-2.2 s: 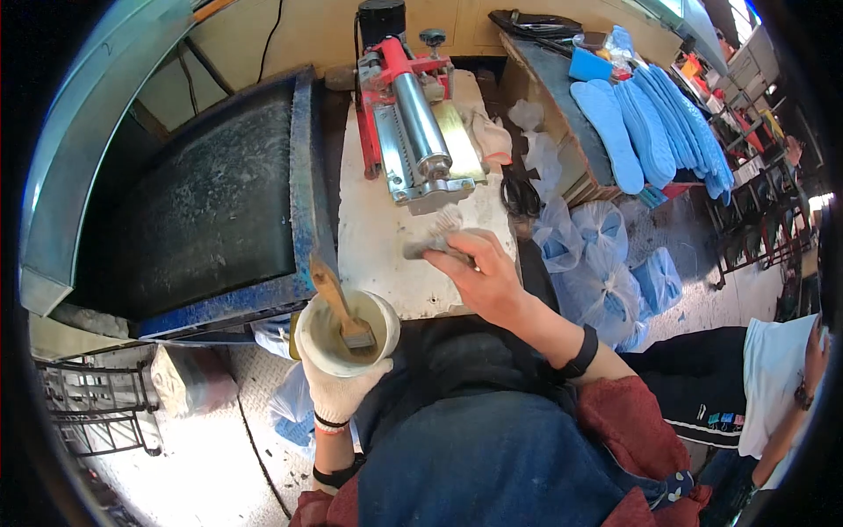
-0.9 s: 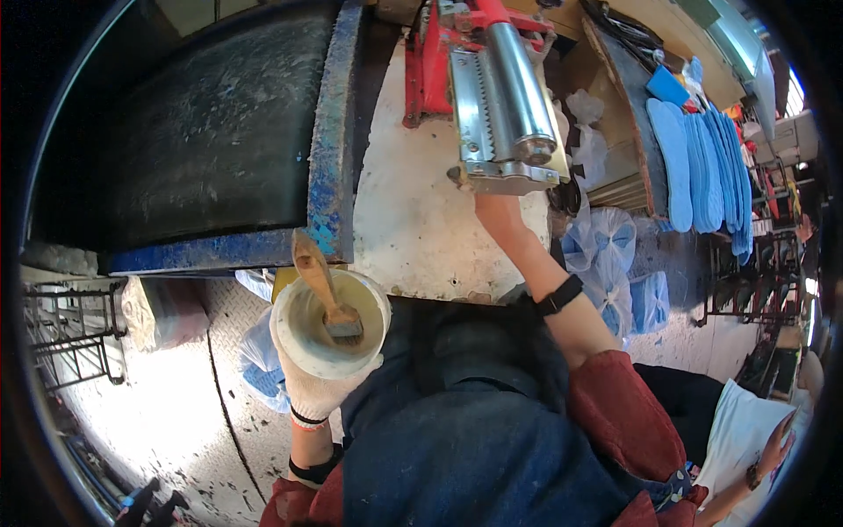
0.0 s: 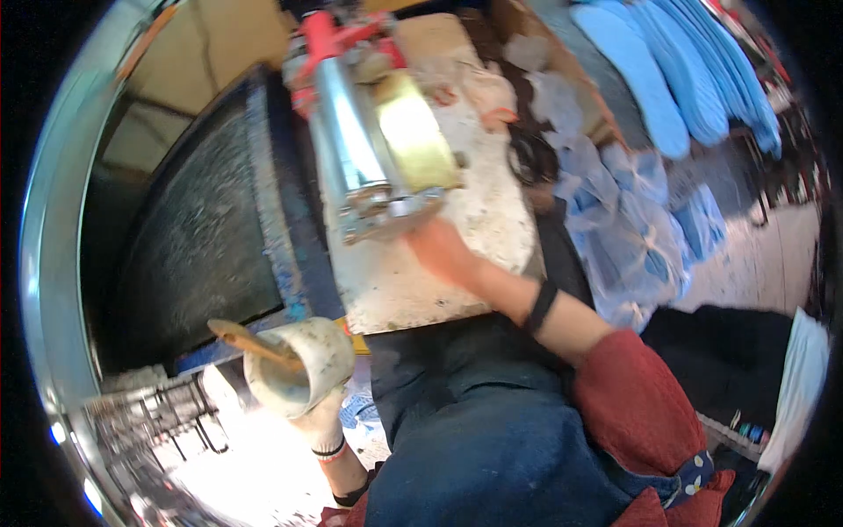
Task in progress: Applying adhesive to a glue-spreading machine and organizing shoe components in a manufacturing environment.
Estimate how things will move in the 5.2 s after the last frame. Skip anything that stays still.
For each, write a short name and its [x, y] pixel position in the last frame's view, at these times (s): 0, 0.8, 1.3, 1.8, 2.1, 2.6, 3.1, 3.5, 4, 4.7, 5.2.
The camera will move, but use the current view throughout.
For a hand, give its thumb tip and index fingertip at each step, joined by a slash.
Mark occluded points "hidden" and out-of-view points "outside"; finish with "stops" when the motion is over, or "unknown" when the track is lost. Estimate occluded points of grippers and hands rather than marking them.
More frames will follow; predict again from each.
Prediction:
white plastic glue cup: [299, 366] [300, 379] [329, 360] [326, 357] [329, 346] [335, 336] [344, 350] [352, 339] [395, 361] [389, 379] [380, 352]
wooden-handled brush: [258, 347] [239, 365] [278, 352] [301, 339] [310, 320] [320, 303] [320, 334] [313, 314] [333, 395] outside [137, 260]
small gray rag: [419, 189] [363, 278] [431, 267] [399, 253] [413, 192] [424, 253] [484, 130] [459, 38] hidden hidden [431, 42]
left hand: [348, 377]/[250, 354] [350, 395]/[259, 361] [376, 371]/[292, 341] [372, 373]/[282, 335] [372, 356]/[287, 326] [380, 350]/[290, 310] [389, 373]/[311, 333] [397, 357]/[325, 317] [419, 378]/[351, 338] [430, 398]/[369, 353] [429, 375]/[376, 311]
right hand: [409, 233]/[401, 225] [381, 283]/[368, 278] [445, 262]/[439, 259] [415, 260]/[411, 258] [423, 210]/[417, 206] [438, 266]/[425, 265] [491, 142]/[494, 118] [457, 33]/[463, 15] [590, 244]/[581, 266] [445, 425]/[409, 423] [548, 362]/[517, 333]

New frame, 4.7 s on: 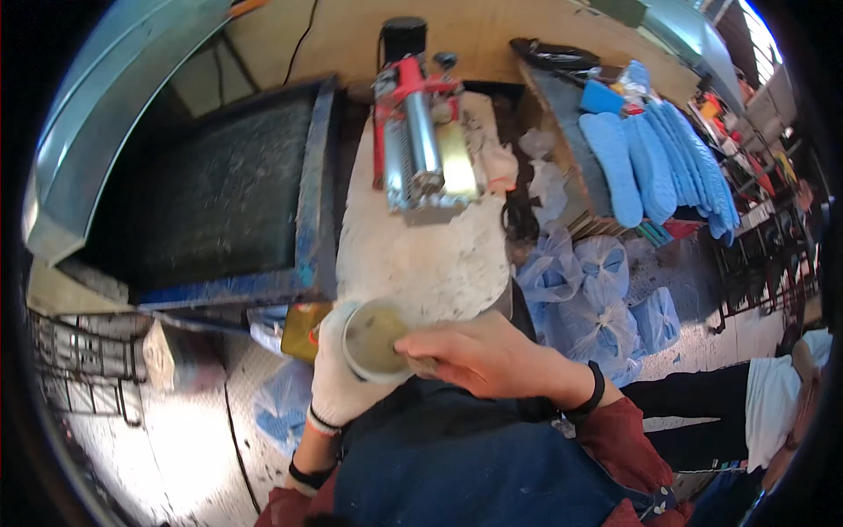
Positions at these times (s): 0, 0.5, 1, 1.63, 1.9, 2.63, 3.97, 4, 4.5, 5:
white plastic glue cup: [379, 340] [395, 290] [438, 117] [422, 37] [457, 52] [514, 76] [474, 67] [475, 65] [459, 55] [479, 45]
wooden-handled brush: [419, 358] [503, 93] hidden outside outside outside hidden hidden hidden hidden
left hand: [409, 369]/[371, 311] [428, 322]/[396, 268] [394, 89]/[420, 114] [476, 84]/[400, 36] [518, 82]/[411, 53] [558, 106]/[472, 75] [453, 184]/[382, 174] [452, 185]/[382, 175] [452, 181]/[383, 179] [427, 200]/[365, 193]
right hand: [430, 371]/[411, 346] [534, 272]/[521, 236] [613, 31]/[604, 25] [595, 4]/[598, 5] [566, 2]/outside [537, 131]/[514, 84] [510, 93]/[468, 57] [509, 92]/[467, 56] [501, 71]/[448, 53] [506, 69]/[482, 46]

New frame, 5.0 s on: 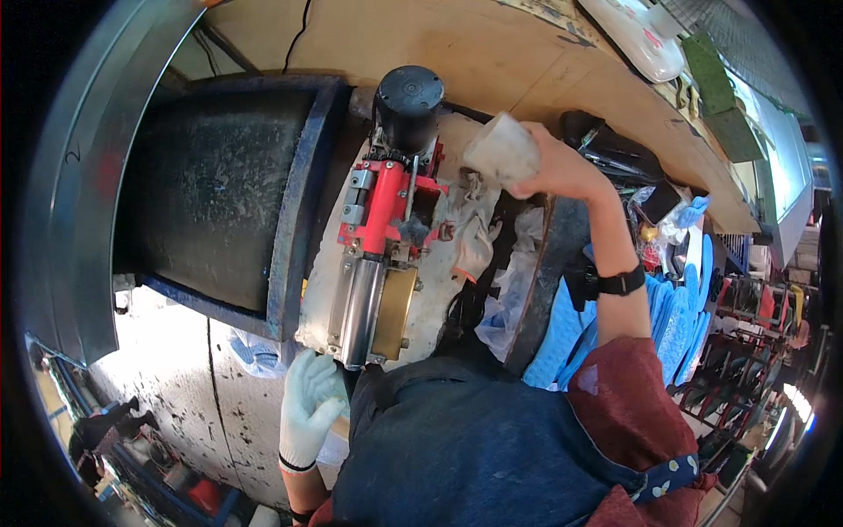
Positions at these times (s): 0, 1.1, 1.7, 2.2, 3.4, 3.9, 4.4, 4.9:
white plastic glue cup: [502, 150] [476, 143] stops
translucent white plastic bag: hidden hidden [529, 268] [512, 305] [552, 471] [527, 473] [538, 464] [555, 477]
stool with teal cushion: [334, 401] [334, 401] [335, 406] [341, 438] hidden hidden hidden hidden
left hand: [336, 402]/[307, 350] [279, 387]/[293, 387] [302, 406]/[289, 395] [303, 429]/[286, 420] [491, 429]/[505, 422] [492, 427]/[507, 428] [480, 432]/[483, 430] [457, 468]/[465, 456]
right hand: [518, 193]/[516, 130] [485, 232]/[506, 209] [500, 322]/[514, 314] [521, 328]/[523, 314] outside/[601, 520] [584, 520]/[574, 517] [600, 517]/[593, 517] outside

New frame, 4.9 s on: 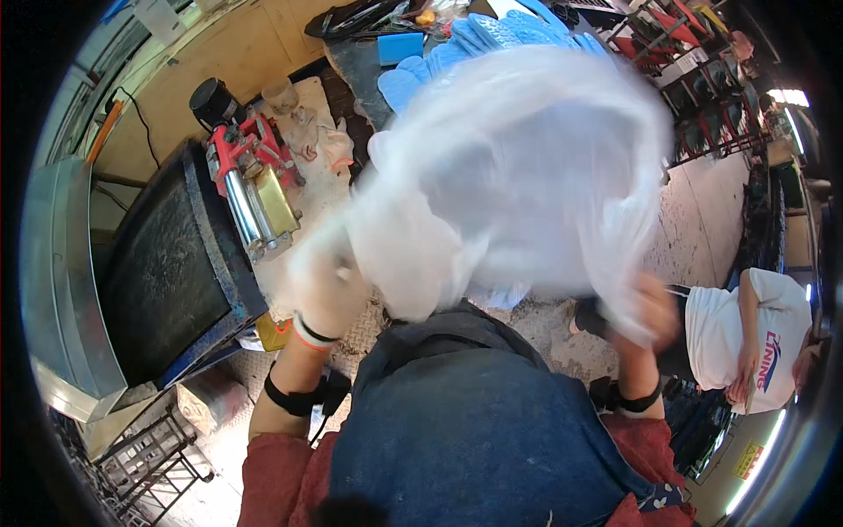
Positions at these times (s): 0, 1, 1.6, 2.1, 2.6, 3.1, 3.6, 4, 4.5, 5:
translucent white plastic bag: [514, 184] [354, 356] [223, 409] [262, 356] stops
translucent white plastic bag: [368, 101] [368, 101] [368, 101] [368, 101] [390, 128] [410, 219] [312, 311] [332, 344] [306, 332] [322, 362]
left hand: [368, 240]/[369, 226] [329, 416]/[327, 409] [252, 409]/[252, 405] [304, 416]/[292, 412] [373, 408]/[368, 404] [348, 337]/[329, 320] [314, 309]/[305, 280] [274, 388]/[260, 373] [366, 368]/[366, 352] [317, 359]/[318, 347]
right hand: [605, 298]/[603, 279] [446, 285]/[430, 277] [425, 257]/[422, 256] [402, 148]/[405, 142] [424, 139]/[418, 141] [465, 221]/[455, 220] [381, 285]/[348, 243] [411, 228]/[405, 225] [335, 257]/[327, 266] [381, 275]/[381, 280]

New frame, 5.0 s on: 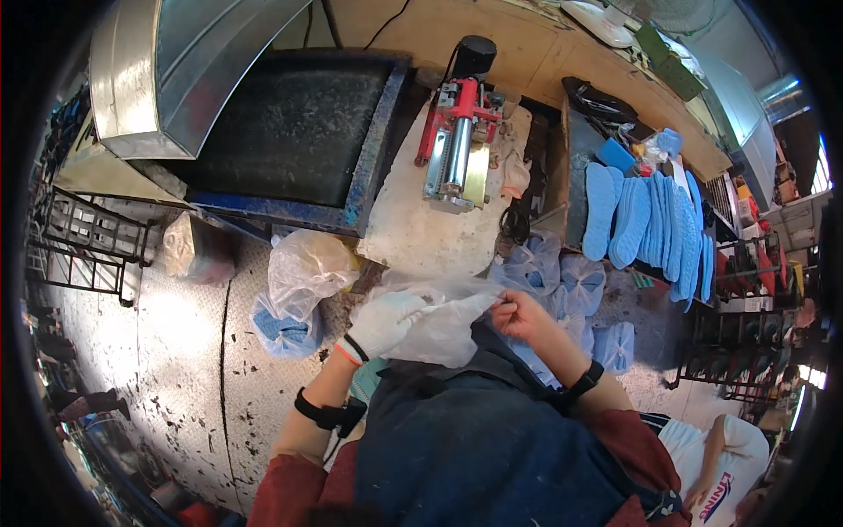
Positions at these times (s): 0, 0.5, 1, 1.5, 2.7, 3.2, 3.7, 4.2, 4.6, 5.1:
translucent white plastic bag: [435, 320] [441, 263] [471, 196] [475, 170] [478, 123] [448, 155] [451, 149] [457, 153] stops
left hand: [419, 314]/[428, 305] [391, 260]/[415, 243] [436, 211]/[448, 207] [400, 194]/[411, 189] [456, 50]/[443, 54] [409, 118]/[402, 120] [416, 217]/[418, 206] [397, 244]/[394, 235] [364, 357]/[360, 357] [418, 424]/[417, 427]
right hand: [498, 294]/[496, 298] [504, 266]/[503, 258] [490, 295]/[483, 290] [494, 256]/[487, 245] [542, 127]/[541, 130] [486, 151]/[488, 150] [439, 218]/[429, 216] [462, 275]/[455, 274] [513, 231]/[506, 228] [459, 189]/[447, 196]

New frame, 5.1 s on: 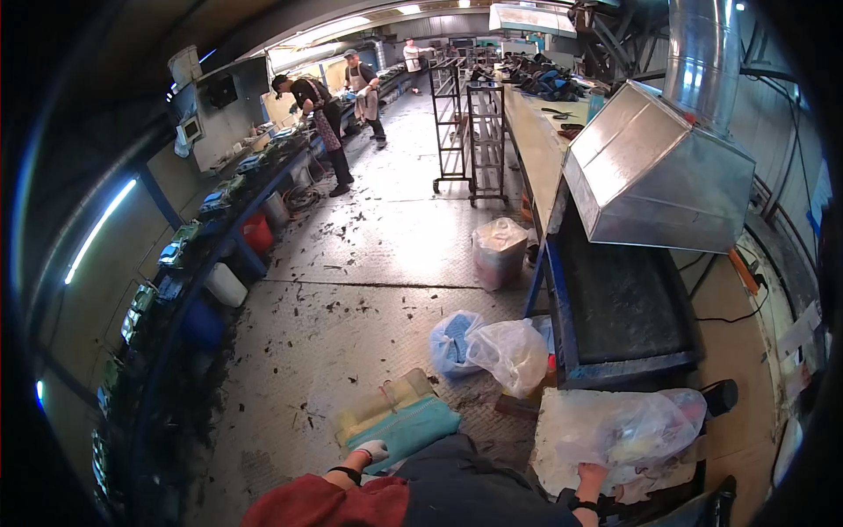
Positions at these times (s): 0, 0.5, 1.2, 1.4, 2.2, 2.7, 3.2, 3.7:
left hand: [387, 455]/[383, 455] [396, 450]/[393, 448] [477, 417]/[470, 409] [483, 419]/[478, 412] [507, 449]/[507, 443] [482, 431]/[482, 429] [512, 366]/[540, 331] [557, 372]/[559, 363]
right hand: [610, 458]/[602, 451] [585, 476]/[583, 477] outside outside unknown

